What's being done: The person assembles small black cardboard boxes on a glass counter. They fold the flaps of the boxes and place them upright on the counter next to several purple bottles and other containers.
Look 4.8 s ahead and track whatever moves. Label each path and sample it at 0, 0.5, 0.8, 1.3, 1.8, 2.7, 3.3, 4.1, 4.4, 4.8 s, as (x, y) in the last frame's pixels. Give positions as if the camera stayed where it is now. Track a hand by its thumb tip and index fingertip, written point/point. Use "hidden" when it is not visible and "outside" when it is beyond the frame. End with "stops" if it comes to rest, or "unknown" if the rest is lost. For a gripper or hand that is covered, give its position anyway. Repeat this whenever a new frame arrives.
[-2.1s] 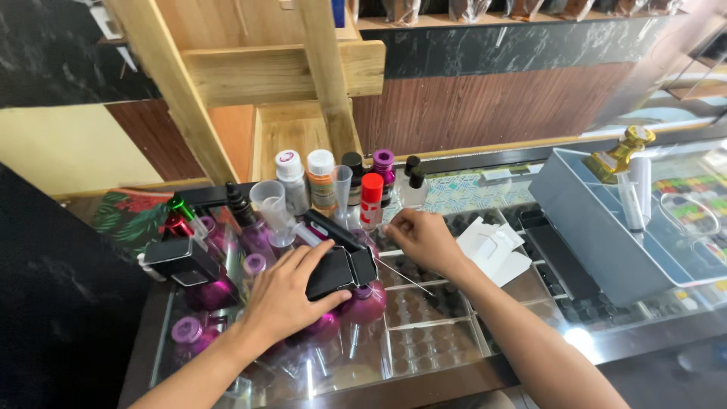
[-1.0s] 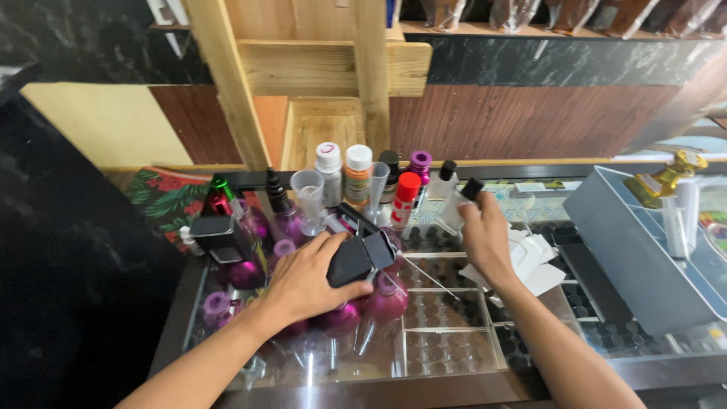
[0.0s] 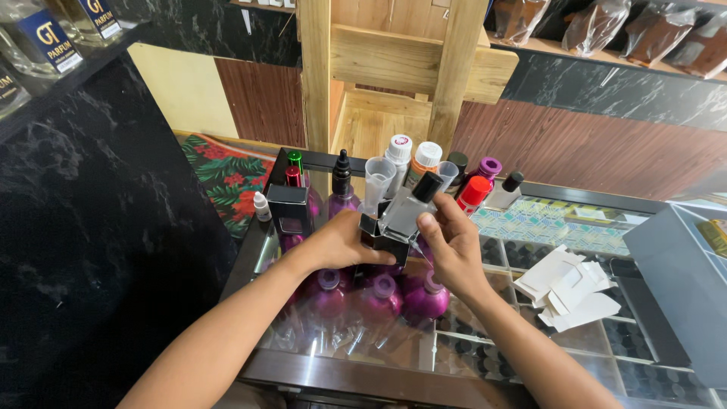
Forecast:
small black cardboard box: (386, 242) (389, 239) (392, 240) (397, 242) (398, 246) (396, 250) (398, 246) (349, 225) (326, 195) (317, 183)
clear perfume bottle with black cap: (409, 207) (399, 225) (402, 229) hidden hidden hidden hidden hidden hidden hidden
left hand: (397, 263)/(390, 240) (399, 265)/(388, 252) (396, 262)/(383, 255) (400, 260)/(389, 252) (386, 229)/(405, 222) (388, 245)/(392, 229) (391, 248)/(387, 239) (303, 260)/(291, 252) (298, 261)/(285, 250) (298, 264)/(288, 245)
right hand: (426, 216)/(418, 194) (407, 241)/(406, 216) (408, 245)/(408, 224) (446, 232)/(433, 202) (430, 234)/(417, 214) (415, 240)/(412, 229) (406, 255)/(409, 239) (353, 240)/(356, 205) (335, 210)/(333, 177) (328, 195)/(321, 163)

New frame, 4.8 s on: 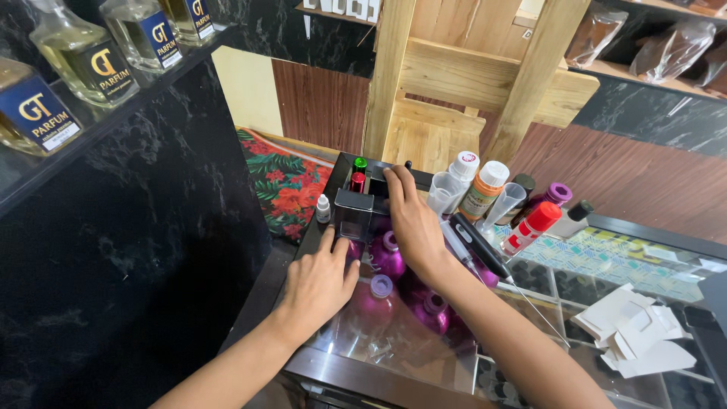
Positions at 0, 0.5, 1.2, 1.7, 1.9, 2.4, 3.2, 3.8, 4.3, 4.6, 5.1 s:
small black cardboard box: (381, 191) (388, 174) stops
small black cardboard box: (353, 216) (352, 215) (380, 206) (381, 206) (387, 206) stops
small black cardboard box: (724, 362) (724, 362) (724, 362) (724, 362) (724, 362) (724, 362) (724, 362) (724, 362) outside outside (716, 330)
left hand: (355, 268)/(345, 248) (358, 267)/(346, 247) (380, 271)/(368, 233) (383, 271)/(364, 230) (387, 269)/(371, 238) (473, 271)/(477, 257) (490, 268)/(499, 251) (669, 353)/(676, 341) (703, 371)/outside (724, 385)/outside (695, 338)/outside
right hand: (390, 204)/(387, 172) (371, 223)/(358, 190) (384, 218)/(389, 193) (379, 224)/(387, 190) (397, 264)/(405, 229) (491, 266)/(497, 256) (499, 266)/(504, 254) (486, 252)/(503, 246) (523, 257)/(511, 256) (519, 257)/(513, 267) (506, 253)/(510, 271)

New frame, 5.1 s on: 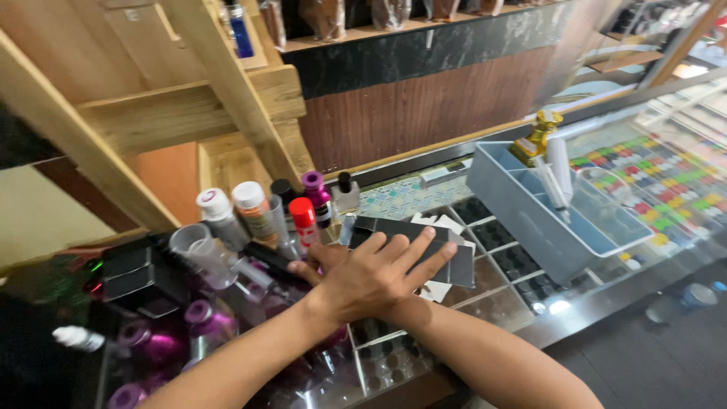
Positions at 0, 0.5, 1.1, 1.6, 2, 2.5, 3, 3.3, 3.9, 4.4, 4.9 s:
small black cardboard box: (420, 250) (252, 300) (231, 291) (225, 319) (221, 333) (227, 268) (210, 285) (224, 297) (224, 304) (221, 303) (217, 305)
left hand: (416, 263)/(455, 246) (246, 316)/(263, 286) (255, 314)/(233, 271) (232, 294)/(258, 290) (224, 293)/(248, 285) (151, 303)/(229, 257) (242, 308)/(216, 259) (253, 324)/(224, 259) (249, 316)/(234, 259) (249, 314)/(226, 258) (247, 317)/(227, 258)
right hand: (288, 263)/(312, 271) (286, 245)/(286, 262) (286, 264)/(267, 249) (264, 295)/(250, 247) (277, 312)/(224, 265) (261, 296)/(268, 264) (248, 303)/(254, 255) (273, 274)/(266, 259) (265, 282)/(264, 269) (259, 285)/(258, 277) (256, 289)/(250, 286)

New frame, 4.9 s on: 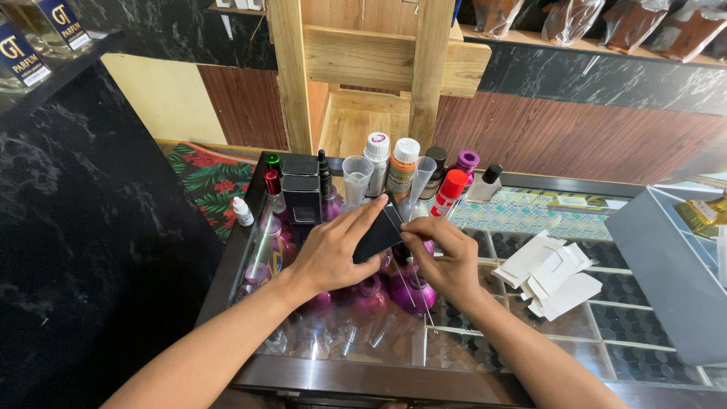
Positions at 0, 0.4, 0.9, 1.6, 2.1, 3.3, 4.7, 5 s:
small black cardboard box: (379, 232) (377, 232) (367, 214) (375, 227) (373, 226) (381, 238) (382, 245) (377, 247)
left hand: (379, 254)/(390, 197) (379, 256)/(388, 206) (378, 230)/(338, 199) (375, 256)/(362, 210) (373, 253)/(365, 205) (389, 268)/(382, 217) (390, 272)/(381, 224) (388, 271)/(380, 226)
right hand: (403, 233)/(401, 228) (403, 235)/(402, 220) (380, 257)/(398, 206) (401, 241)/(407, 230) (410, 249)/(397, 226) (391, 262)/(390, 208) (412, 264)/(406, 226) (463, 229)/(476, 240)

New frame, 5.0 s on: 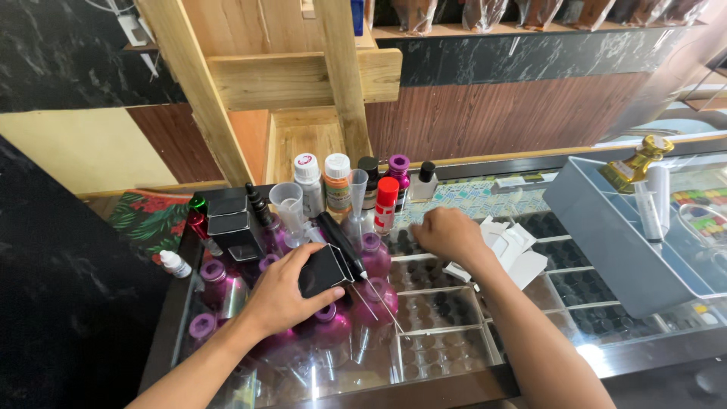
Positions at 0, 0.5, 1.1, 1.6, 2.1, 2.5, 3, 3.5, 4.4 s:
small black cardboard box: (324, 270) (324, 270) (322, 268) (316, 264) (313, 257) (308, 264) (309, 265) (314, 259) (308, 270)
clear perfume bottle with black cap: (424, 183) (424, 183) (418, 217) (355, 230) (340, 235) (320, 240) (313, 245) hidden hidden
left hand: (339, 293)/(324, 248) (340, 292)/(324, 246) (337, 292)/(322, 250) (332, 281)/(314, 221) (324, 270)/(311, 240) (321, 281)/(317, 262) (317, 277)/(320, 263) (316, 281)/(317, 262) (299, 253)/(297, 247)
right hand: (411, 231)/(428, 239) (420, 202)/(447, 159) (412, 216)/(429, 220) (358, 240)/(363, 212) (345, 247)/(351, 203) (327, 251)/(318, 213) (322, 261)/(316, 230) (348, 250)/(337, 214) (328, 259)/(323, 242)

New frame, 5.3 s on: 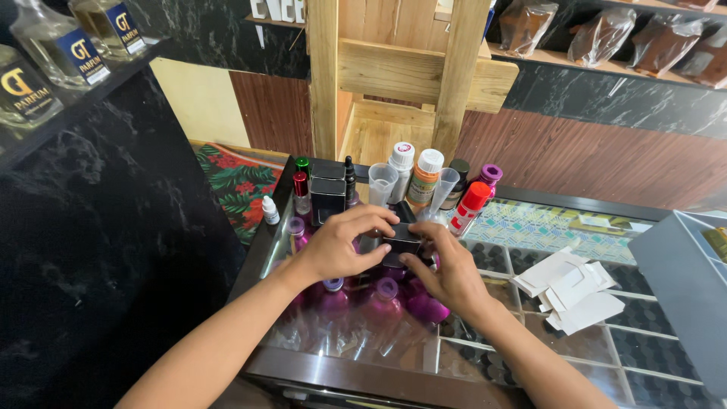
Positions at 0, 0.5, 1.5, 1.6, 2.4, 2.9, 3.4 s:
small black cardboard box: (400, 244) (326, 230) (320, 216) stops
left hand: (389, 247)/(393, 236) (323, 251)/(309, 215) (317, 238)/(313, 215) (317, 239)/(313, 216) (350, 247)/(339, 241) (421, 243)/(420, 247) (415, 246)/(417, 247)
right hand: (404, 256)/(413, 227) (333, 247)/(335, 223) (325, 231)/(330, 196) (326, 230)/(331, 195) (379, 241)/(384, 230) (431, 232)/(428, 229) (420, 238)/(418, 234)

